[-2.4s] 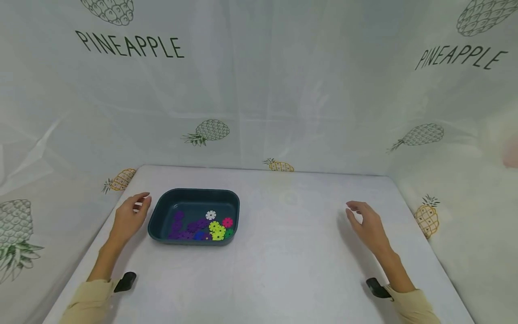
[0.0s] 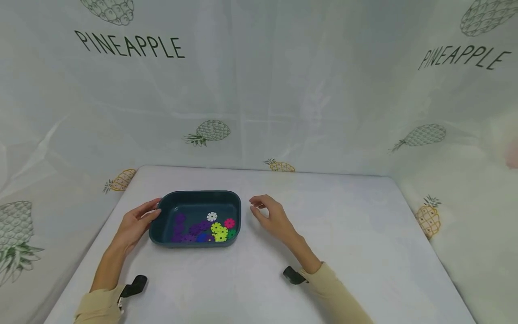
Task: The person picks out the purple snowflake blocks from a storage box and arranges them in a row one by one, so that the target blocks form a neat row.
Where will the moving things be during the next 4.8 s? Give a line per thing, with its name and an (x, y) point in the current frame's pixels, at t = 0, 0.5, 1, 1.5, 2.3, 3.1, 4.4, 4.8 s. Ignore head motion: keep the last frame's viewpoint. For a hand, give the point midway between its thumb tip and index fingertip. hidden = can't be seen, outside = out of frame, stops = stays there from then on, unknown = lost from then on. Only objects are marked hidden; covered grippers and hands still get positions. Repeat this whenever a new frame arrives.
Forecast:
purple snowflake block: (204, 225) (204, 225) (204, 225) (204, 224) (205, 222) (224, 190) (255, 197) (256, 198)
right hand: (251, 207) (224, 211) (203, 216) (198, 227) (199, 226) (224, 192) (257, 196) (258, 197)

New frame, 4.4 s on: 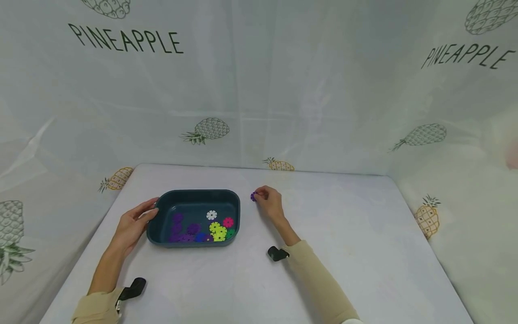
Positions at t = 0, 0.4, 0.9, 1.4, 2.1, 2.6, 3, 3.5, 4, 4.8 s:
purple snowflake block: (192, 229) (192, 229) (192, 229) (192, 229) (192, 229) (192, 229) (193, 228) (195, 227) (203, 216) (236, 190)
right hand: (256, 195) (257, 196) (250, 189) (226, 192) (200, 217) (187, 229) (188, 233) (191, 231) (201, 217) (237, 189)

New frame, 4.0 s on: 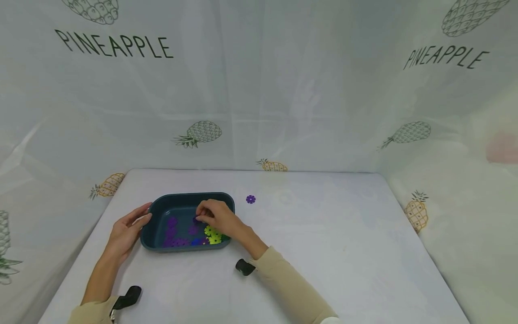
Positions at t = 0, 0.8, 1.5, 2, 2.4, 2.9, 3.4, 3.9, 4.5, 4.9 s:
purple snowflake block: (197, 219) (230, 192) (256, 191) (263, 198) stops
right hand: (195, 220) (231, 190) (258, 191) (265, 197) (265, 198) (265, 195) (248, 190) (226, 192) (205, 211) (201, 224)

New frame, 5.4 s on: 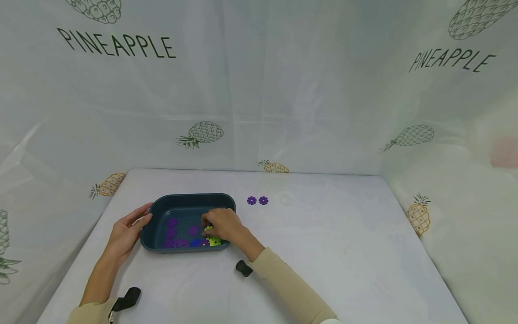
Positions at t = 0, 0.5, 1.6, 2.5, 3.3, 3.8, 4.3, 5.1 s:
purple snowflake block: (205, 237) (203, 234) (213, 213) (247, 194) (275, 197) stops
right hand: (202, 234) (200, 237) (210, 215) (248, 195) (277, 197) (278, 200) (277, 199) (262, 193)

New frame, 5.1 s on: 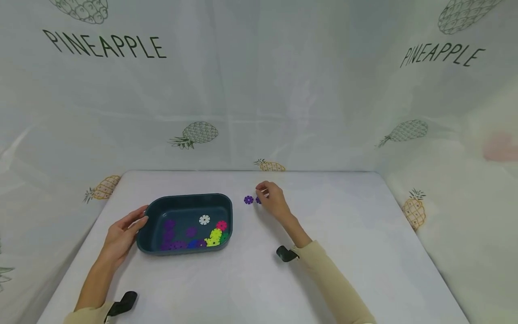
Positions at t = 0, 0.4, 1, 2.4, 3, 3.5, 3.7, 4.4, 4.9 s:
purple snowflake block: (201, 244) (201, 244) (201, 244) (200, 233) (213, 212) (227, 197) (236, 194) (265, 191) (280, 194)
right hand: (258, 192) (241, 190) (207, 209) (197, 237) (210, 214) (227, 198) (237, 195) (268, 191) (284, 194)

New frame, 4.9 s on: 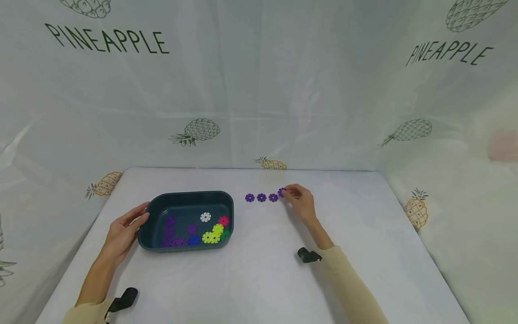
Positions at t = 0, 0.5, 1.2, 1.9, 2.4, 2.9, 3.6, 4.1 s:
right hand: (286, 192) (290, 196) (288, 196) (279, 189) (252, 187) (224, 194) (199, 213) (190, 225)

